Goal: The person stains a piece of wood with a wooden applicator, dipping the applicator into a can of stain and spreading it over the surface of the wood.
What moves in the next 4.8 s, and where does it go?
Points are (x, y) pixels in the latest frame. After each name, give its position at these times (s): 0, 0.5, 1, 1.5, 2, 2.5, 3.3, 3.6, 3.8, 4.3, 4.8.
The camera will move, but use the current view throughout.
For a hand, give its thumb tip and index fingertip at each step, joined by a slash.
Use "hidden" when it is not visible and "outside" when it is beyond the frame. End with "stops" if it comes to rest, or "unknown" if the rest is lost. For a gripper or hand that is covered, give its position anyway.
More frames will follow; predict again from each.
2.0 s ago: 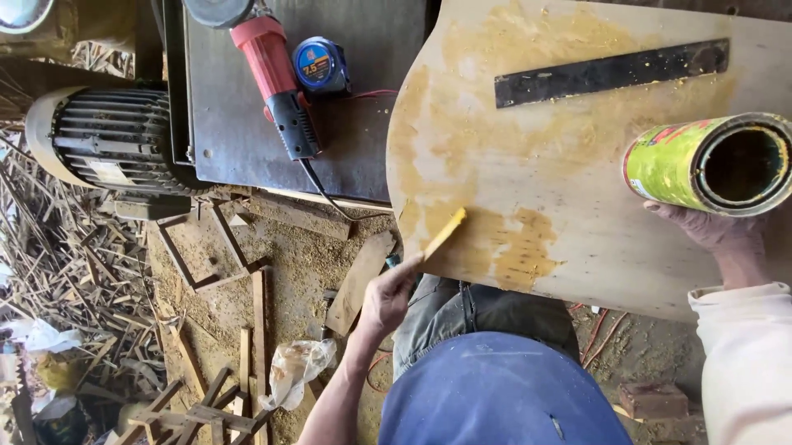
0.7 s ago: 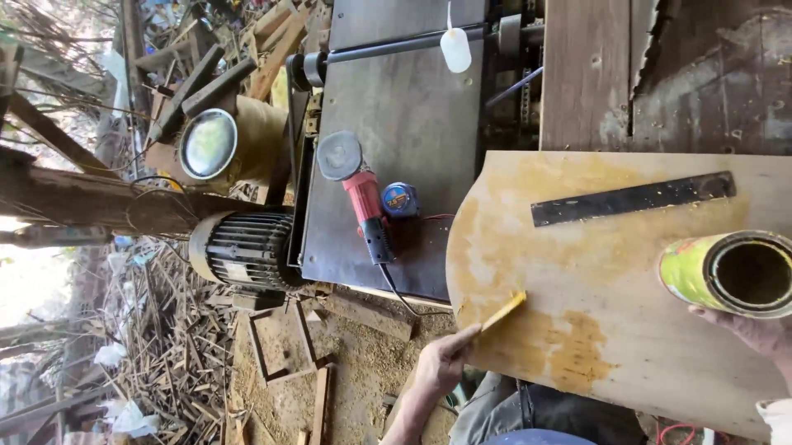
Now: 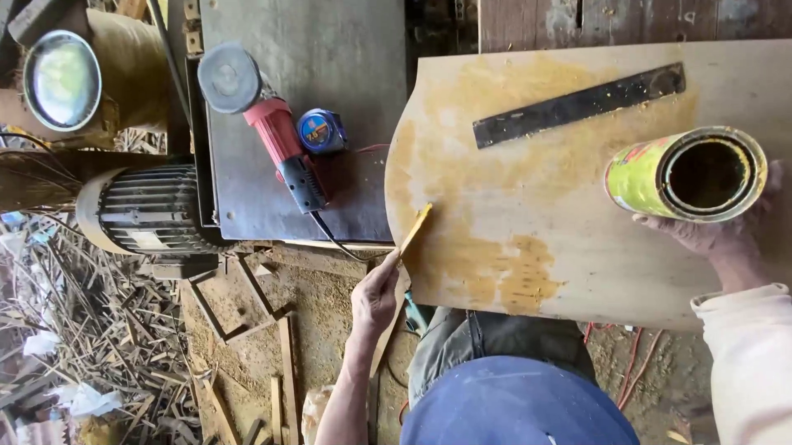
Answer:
wooden applicator stick: (413, 231) (434, 258) (390, 234) (455, 281) (480, 288) (467, 268) (481, 276) (461, 300) (435, 304) (459, 316) (501, 302)
left hand: (397, 275)/(397, 254) (409, 297)/(419, 276) (384, 279)/(380, 258) (452, 329)/(443, 304) (476, 336)/(476, 313) (467, 316)/(463, 295) (474, 328)/(469, 304) (465, 350)/(460, 330) (452, 354)/(447, 337) (468, 364)/(460, 346) (494, 353)/(489, 329)
right hand: (692, 205)/(707, 146) (644, 221)/(711, 142) (637, 221)/(702, 137) (640, 224)/(699, 142) (640, 221)/(704, 138) (639, 218)/(708, 136) (642, 218)/(713, 135) (643, 218)/(721, 135) (638, 213)/(723, 133) (639, 214)/(722, 131) (648, 213)/(693, 135)

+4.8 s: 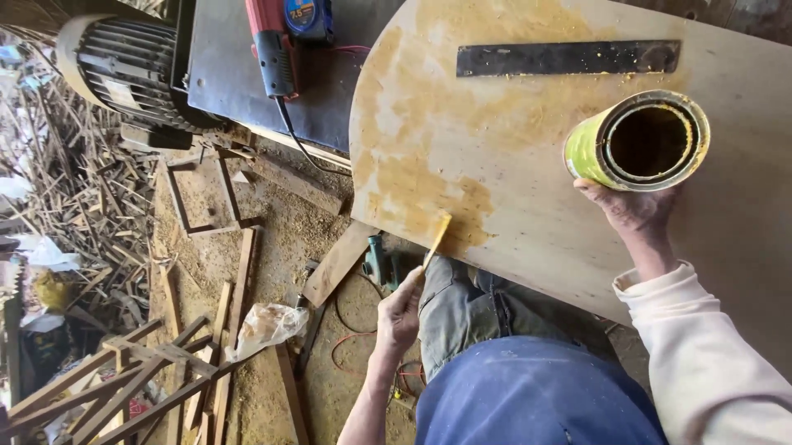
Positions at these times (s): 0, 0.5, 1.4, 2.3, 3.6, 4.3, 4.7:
wooden applicator stick: (434, 245) (376, 178) (394, 223) (412, 241) (489, 308) (539, 237) (565, 242)
open yellow-green can of stain: (639, 142) (605, 280) (452, 272) (458, 267) (541, 343) (661, 250) (629, 239)
left hand: (412, 288)/(414, 265) (344, 213)/(354, 195) (384, 217)/(391, 219) (388, 239)/(393, 240) (433, 283)/(464, 286) (470, 250)/(511, 236) (526, 265)/(539, 239)
right hand: (591, 189)/(659, 122) (633, 300)/(609, 247) (425, 282)/(471, 260) (430, 278)/(492, 258) (505, 336)/(593, 350) (619, 284)/(712, 229) (596, 259)/(680, 210)

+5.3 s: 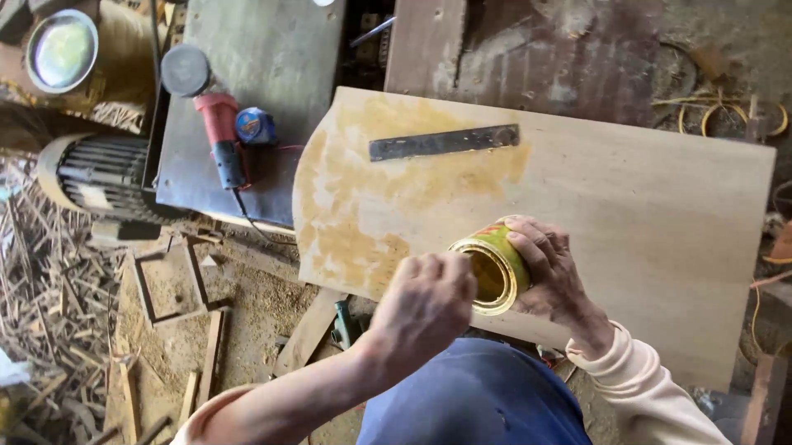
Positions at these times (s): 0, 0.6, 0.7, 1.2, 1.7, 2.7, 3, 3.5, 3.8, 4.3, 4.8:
wooden applicator stick: (465, 258) (444, 270) (441, 271) (428, 278) (375, 261) (380, 239) (375, 247) (391, 254) (377, 235) (406, 252) (388, 243)
open yellow-green can of stain: (491, 266) (467, 263) (461, 270) (469, 251) (536, 216) (531, 209) stops
left hand: (447, 283)/(451, 270) (443, 282)/(450, 274) (442, 291)/(447, 287) (400, 308)/(399, 289) (361, 291)/(359, 280) (371, 273)/(367, 257) (369, 288)/(365, 272) (378, 286)/(375, 272) (362, 271)/(362, 255) (370, 289)/(386, 267) (366, 292)/(378, 265)
right hand: (488, 289)/(512, 239) (482, 289)/(484, 235) (480, 300)/(478, 243) (467, 287)/(491, 230) (515, 247)/(528, 220) (511, 256)/(546, 190) (512, 255)/(550, 190) (512, 257)/(550, 189) (509, 251)/(547, 187) stops

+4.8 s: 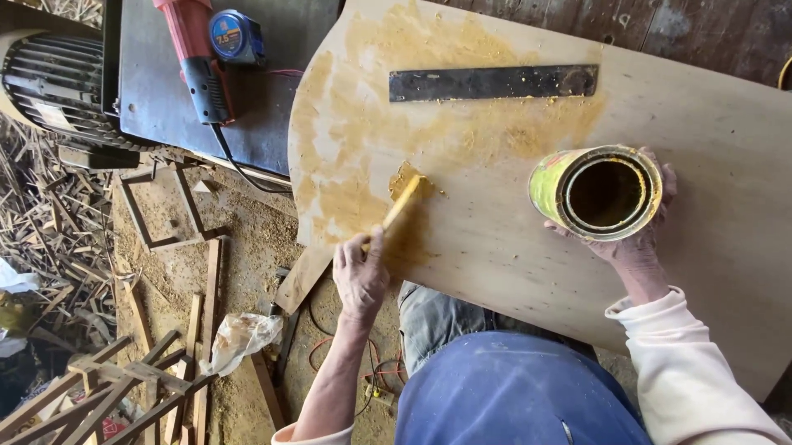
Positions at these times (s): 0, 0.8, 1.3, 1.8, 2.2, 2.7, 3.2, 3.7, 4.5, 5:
wooden applicator stick: (400, 204) (378, 178) (371, 190) (356, 179) (367, 172) (403, 190) (422, 199) (422, 202) (402, 214) (430, 202)
left hand: (371, 258)/(387, 231) (356, 231)/(366, 205) (345, 236)/(356, 212) (336, 232)/(343, 207) (348, 216)/(352, 197) (378, 235)/(384, 210) (389, 242)/(402, 213) (392, 244)/(407, 221) (373, 252)/(384, 233) (393, 234)/(406, 216)
right hand: (542, 231)/(610, 155) (542, 233)/(610, 155) (542, 233)/(611, 156) (545, 232)/(616, 154) (550, 235)/(630, 160) (546, 234)/(612, 158) (547, 228)/(612, 157) (545, 229)/(605, 159) (553, 232)/(619, 158) (552, 228)/(619, 154)

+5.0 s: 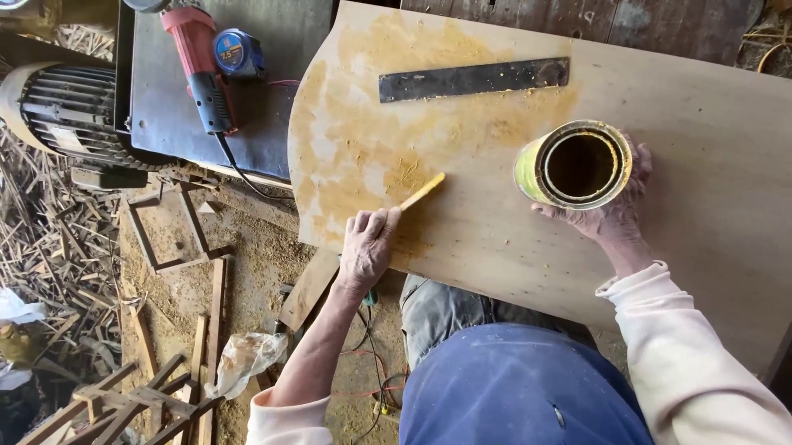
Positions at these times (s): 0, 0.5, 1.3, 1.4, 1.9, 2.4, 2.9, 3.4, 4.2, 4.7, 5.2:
wooden applicator stick: (420, 194) (394, 203) (377, 203) (382, 196) (420, 198) (372, 194) (443, 211) (436, 211) (485, 242) (415, 203) (411, 199)
left hand: (386, 227)/(397, 208) (369, 249)/(376, 219) (379, 238)/(381, 248) (373, 235)/(375, 221) (394, 228)/(395, 222) (364, 227)/(374, 218) (418, 254)/(428, 228) (413, 258)/(428, 232) (434, 272)/(458, 254) (389, 260)/(403, 219) (388, 247)/(402, 216)

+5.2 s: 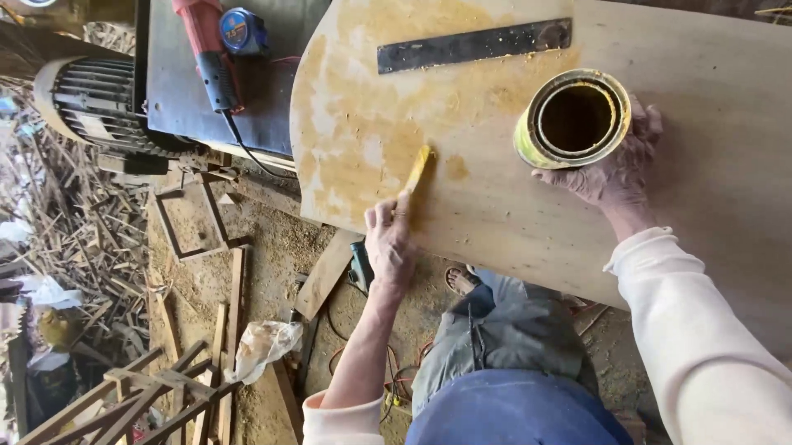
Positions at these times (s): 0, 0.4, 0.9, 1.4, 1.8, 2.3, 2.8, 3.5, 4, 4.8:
wooden applicator stick: (415, 174) (421, 184) (407, 184) (445, 233) (444, 226) (447, 256) (408, 248) (416, 249) (409, 243) (426, 251)
left hand: (392, 224)/(405, 191) (394, 223)/(405, 204) (395, 223)/(398, 205) (421, 273)/(433, 248) (424, 266)/(432, 243) (417, 292)/(434, 269) (397, 288)/(401, 267) (407, 284)/(405, 263) (399, 283)/(405, 259) (414, 288)/(417, 267)

